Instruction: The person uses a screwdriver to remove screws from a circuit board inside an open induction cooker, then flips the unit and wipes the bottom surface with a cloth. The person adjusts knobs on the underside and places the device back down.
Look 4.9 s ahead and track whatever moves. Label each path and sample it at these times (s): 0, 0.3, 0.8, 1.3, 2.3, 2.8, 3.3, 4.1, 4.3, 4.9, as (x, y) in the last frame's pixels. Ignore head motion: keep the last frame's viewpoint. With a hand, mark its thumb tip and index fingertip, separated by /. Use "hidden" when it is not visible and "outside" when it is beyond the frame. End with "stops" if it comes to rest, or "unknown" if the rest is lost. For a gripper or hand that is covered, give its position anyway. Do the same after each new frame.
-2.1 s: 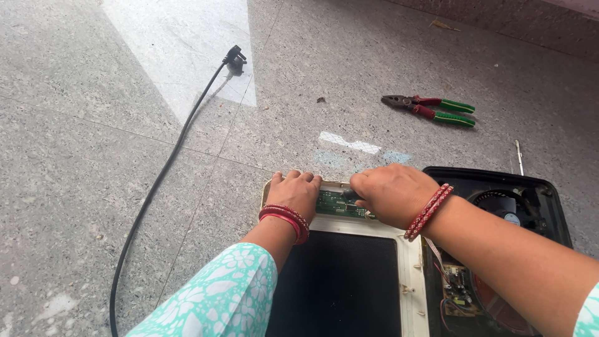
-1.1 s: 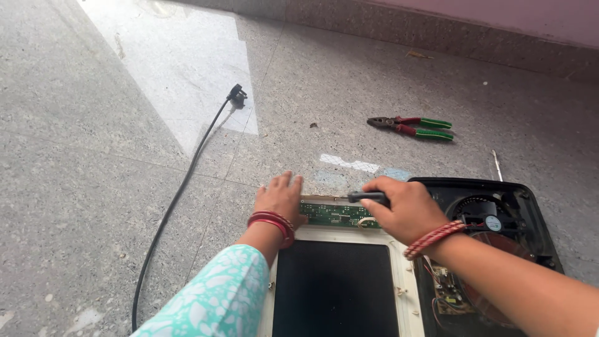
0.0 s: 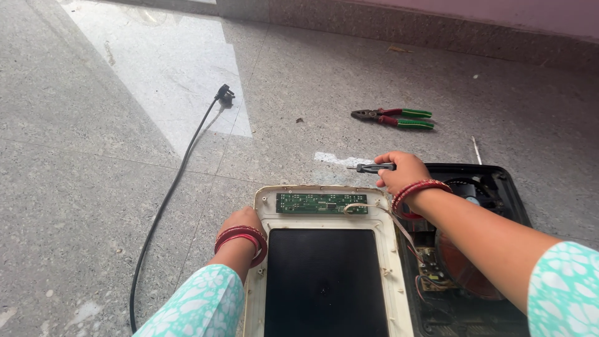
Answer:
small black screwdriver: (373, 168) (344, 158) (332, 171) stops
yellow-framed glass cooker top: (325, 276) (326, 268) (326, 267) (319, 246) (417, 237) (426, 232) (433, 222) (472, 230) (421, 224) (361, 214)
left hand: (255, 232)/(252, 226) (260, 233)/(251, 226) (253, 236)/(249, 224) (267, 187)/(262, 181) (330, 150)/(310, 174) (361, 199)/(331, 186) (376, 203)/(362, 183) (343, 194)/(315, 190) (328, 179)/(329, 201) (295, 199)/(299, 223)
right hand: (381, 172)/(376, 164) (357, 160)/(356, 155) (361, 177)/(364, 168) (260, 297)/(288, 276) (469, 188)/(459, 189) (483, 207)/(482, 219) (499, 177)/(482, 196) (561, 167)/(526, 186) (527, 167)/(498, 188) (463, 183)/(440, 201)

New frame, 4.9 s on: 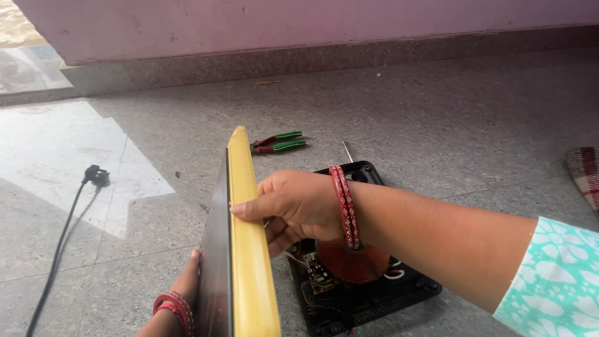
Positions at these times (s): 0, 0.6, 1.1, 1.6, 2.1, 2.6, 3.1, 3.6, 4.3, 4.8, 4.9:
yellow-framed glass cooker top: (236, 248) (280, 234) (352, 231) (348, 229) (343, 231) (344, 242) (347, 243) (350, 244) (343, 242) (346, 240) (345, 237)
left hand: (193, 251)/(212, 271) (219, 236)/(229, 263) (280, 224)/(277, 230) (290, 231)/(281, 228) (285, 236)/(277, 234) (285, 238)/(273, 235) (289, 246)/(268, 236) (301, 253)/(282, 246) (312, 258)/(286, 261) (312, 262)/(285, 259) (308, 262)/(287, 259)
right hand: (238, 208)/(240, 226) (295, 181)/(303, 201) (405, 207)/(417, 219) (399, 217)/(405, 226) (392, 219)/(405, 231) (392, 227)/(413, 238) (389, 227)/(412, 238) (393, 235)/(403, 238) (400, 249)/(405, 248) (389, 241)/(398, 210) (368, 231)/(373, 194)

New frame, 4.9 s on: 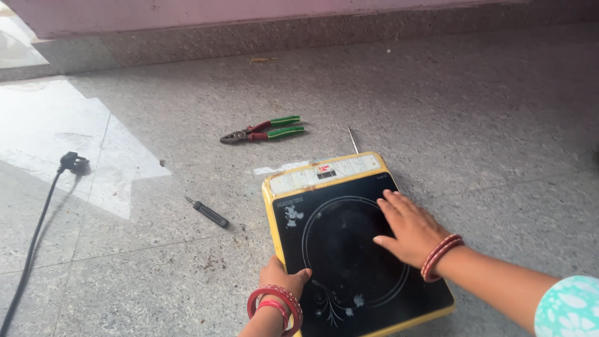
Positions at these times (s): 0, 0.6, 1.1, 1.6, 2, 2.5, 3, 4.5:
yellow-framed glass cooker top: (352, 245) (347, 234) (348, 234) (350, 227) (346, 229) (345, 231) (344, 242) (352, 246)
left hand: (309, 273)/(286, 266) (305, 284)/(276, 256) (300, 281)/(270, 256) (305, 287)/(288, 258) (308, 289)/(284, 260) (304, 285)/(275, 261) (301, 286)/(275, 266) (262, 294)/(262, 279)
right hand: (378, 240)/(385, 198) (308, 237)/(330, 197) (311, 194)/(326, 166) (240, 230)/(240, 198) (326, 175)/(350, 153) (306, 188)/(307, 189) (291, 207)/(280, 205) (322, 307)/(298, 288)

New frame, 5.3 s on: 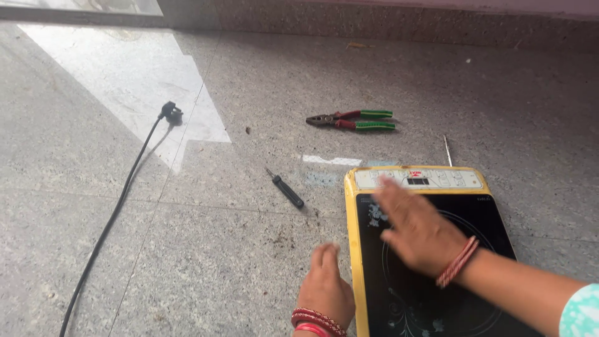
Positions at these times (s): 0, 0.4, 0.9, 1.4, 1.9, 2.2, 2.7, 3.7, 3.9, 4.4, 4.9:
yellow-framed glass cooker top: (431, 255) (431, 255) (431, 255) (431, 255) (431, 255) (437, 265) (438, 266) (440, 265) (436, 264) (441, 262) (434, 263)
left hand: (337, 281)/(333, 252) (330, 279)/(329, 241) (345, 250)/(328, 232) (381, 229)/(357, 196) (397, 326)/(383, 258) (395, 328)/(387, 252) (394, 317)/(391, 249) (372, 296)/(375, 256) (391, 311)/(382, 255) (401, 320)/(376, 243) (393, 317)/(356, 241)
right hand: (384, 239)/(377, 194) (380, 322)/(373, 298) (363, 180)/(366, 134) (385, 280)/(379, 232) (490, 267)/(515, 225) (481, 277)/(511, 254) (481, 279)/(513, 238) (535, 275)/(581, 242) outside/(458, 280) (514, 274)/(505, 280) (493, 275)/(487, 284)

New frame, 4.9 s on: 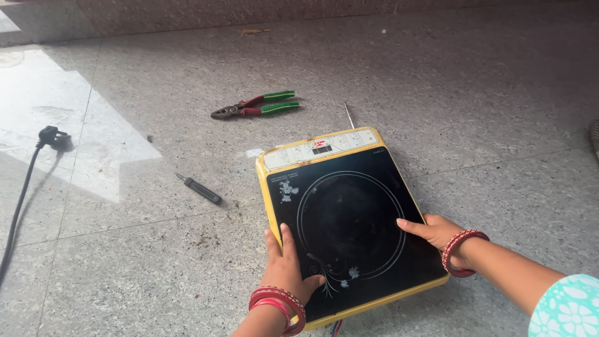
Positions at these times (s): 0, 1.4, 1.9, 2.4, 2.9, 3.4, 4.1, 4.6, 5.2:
yellow-framed glass cooker top: (348, 225) (122, 216) outside outside outside outside outside outside outside
black cooker base with fan: hidden (158, 254) (9, 312) outside outside outside outside outside outside
grey and cream striped cloth: hidden outside outside outside outside outside (233, 229) (210, 279) (225, 200)
left hand: (322, 283)/(279, 224) (131, 160)/(148, 202) (4, 310)/(16, 315) outside outside outside outside outside outside
right hand: (400, 220)/(402, 229) (151, 289)/(205, 227) outside/(53, 328) (126, 266)/(140, 264) outside outside (207, 198)/(204, 178) outside (203, 190)/(207, 165)

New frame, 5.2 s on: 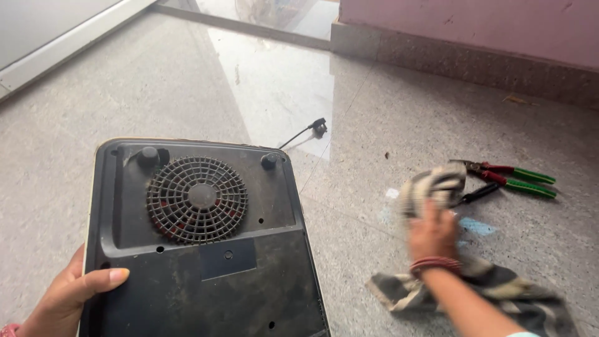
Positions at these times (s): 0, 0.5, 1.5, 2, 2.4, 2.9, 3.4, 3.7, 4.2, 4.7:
yellow-framed glass cooker top: (89, 229) (108, 217) (251, 222) (240, 220) (208, 201) (207, 202) (263, 239) (271, 239) stops
black cooker base with fan: (201, 253) (213, 243) (323, 256) (315, 258) (288, 241) (296, 240) (341, 272) stops
grey and cream striped cloth: (449, 248) (398, 231) (489, 244) (489, 244) (482, 240) (497, 239) stops
left hand: (120, 271)/(122, 235) (132, 271)/(120, 233) (268, 247)/(272, 223) (267, 252)/(265, 236) (236, 242)/(231, 226) (237, 237)/(241, 222) (287, 263)/(288, 254) (293, 261)/(294, 256) (292, 264)/(289, 264) (289, 264)/(281, 264)
right hand: (416, 222)/(429, 203) (297, 246)/(276, 234) (416, 242)/(395, 260) (388, 263)/(384, 267) (499, 257)/(499, 256) (432, 248)/(428, 247) (395, 279)/(398, 260) (403, 283)/(405, 271) (400, 285)/(401, 271) (396, 286)/(401, 272)

